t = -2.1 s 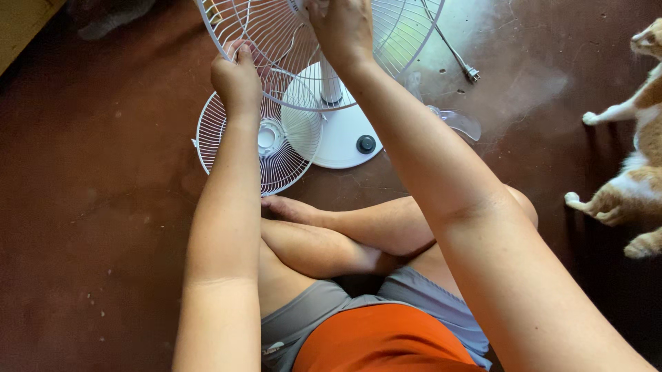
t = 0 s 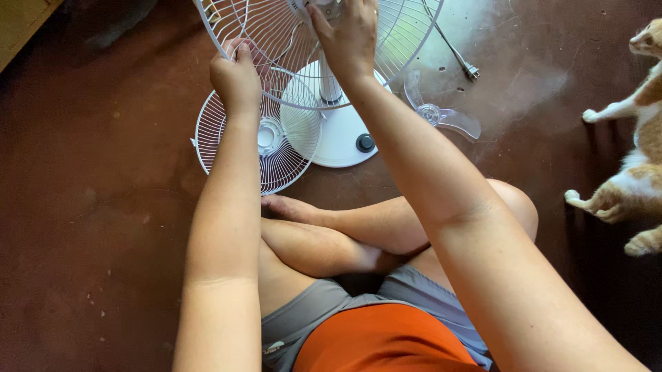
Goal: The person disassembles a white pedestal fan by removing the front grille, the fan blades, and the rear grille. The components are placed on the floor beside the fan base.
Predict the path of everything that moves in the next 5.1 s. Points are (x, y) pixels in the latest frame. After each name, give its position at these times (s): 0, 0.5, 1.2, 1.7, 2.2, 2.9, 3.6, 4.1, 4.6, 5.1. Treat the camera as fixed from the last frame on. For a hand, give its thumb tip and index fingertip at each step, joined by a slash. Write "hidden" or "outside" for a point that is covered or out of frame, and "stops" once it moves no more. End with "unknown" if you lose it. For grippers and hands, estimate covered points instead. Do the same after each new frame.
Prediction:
white rear fan grille with slotted hub: (319, 8) (318, 9) (322, 9) (326, 14) (326, 12) (324, 10) (324, 10) (332, 16) (427, 81) (448, 99)
white plastic retaining nut: (327, 5) (326, 49) (326, 119) hidden hidden (344, 157) stops
left hand: (244, 44)/(248, 39) (244, 45)/(250, 43) (246, 42)/(250, 38) (248, 38)/(253, 34) (247, 41)/(252, 38) (246, 40)/(253, 36) (246, 44)/(252, 41) (242, 67)/(252, 65) (331, 129)/(338, 124) (384, 131)/(372, 113)

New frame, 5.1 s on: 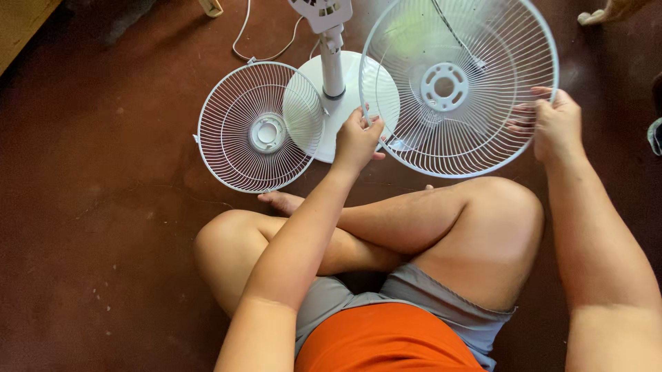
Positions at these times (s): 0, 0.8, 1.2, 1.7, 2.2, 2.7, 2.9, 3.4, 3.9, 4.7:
white rear fan grille with slotted hub: (444, 87) (426, 108) (424, 113) (425, 119) (425, 119) (425, 119) (425, 119) (425, 119) (427, 119) (463, 47)
left hand: (381, 120)/(370, 103) (373, 140)/(360, 115) (373, 141)/(357, 122) (352, 144)/(341, 124) (278, 167)/(276, 171) (299, 153)/(299, 157) (322, 138)/(322, 142) (359, 131)/(347, 121) (368, 140)/(360, 129) (362, 108)/(346, 68)
right hand: (537, 100)/(533, 90) (496, 117)/(492, 114) (490, 123)/(488, 123) (503, 119)/(530, 103) (427, 161)/(422, 153) (439, 142)/(433, 139) (482, 115)/(475, 115) (508, 112)/(521, 109) (499, 130)/(505, 123) (563, 86)/(561, 80)

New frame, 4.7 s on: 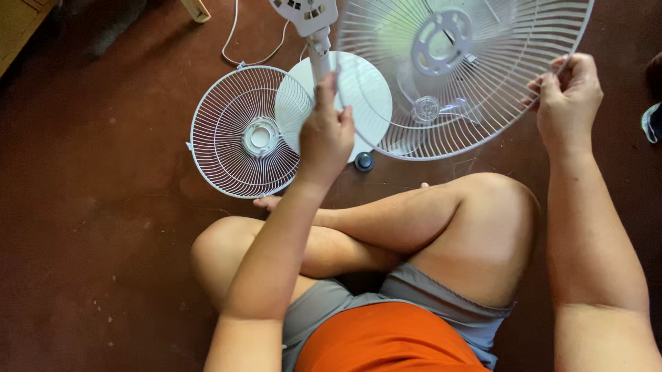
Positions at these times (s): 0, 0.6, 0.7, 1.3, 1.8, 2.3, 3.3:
white rear fan grille with slotted hub: (442, 42) (309, 12) (304, 11) stops
left hand: (349, 107)/(330, 67) (232, 90)/(197, 58) (228, 86)/(192, 55) (233, 83)/(201, 55) (231, 74)/(199, 45) (237, 57)/(246, 61) (235, 57)/(245, 59)
right hand: (553, 76)/(551, 70) outside outside outside/(424, 3) (426, 7)/(434, 10) outside (341, 160)/(333, 152)

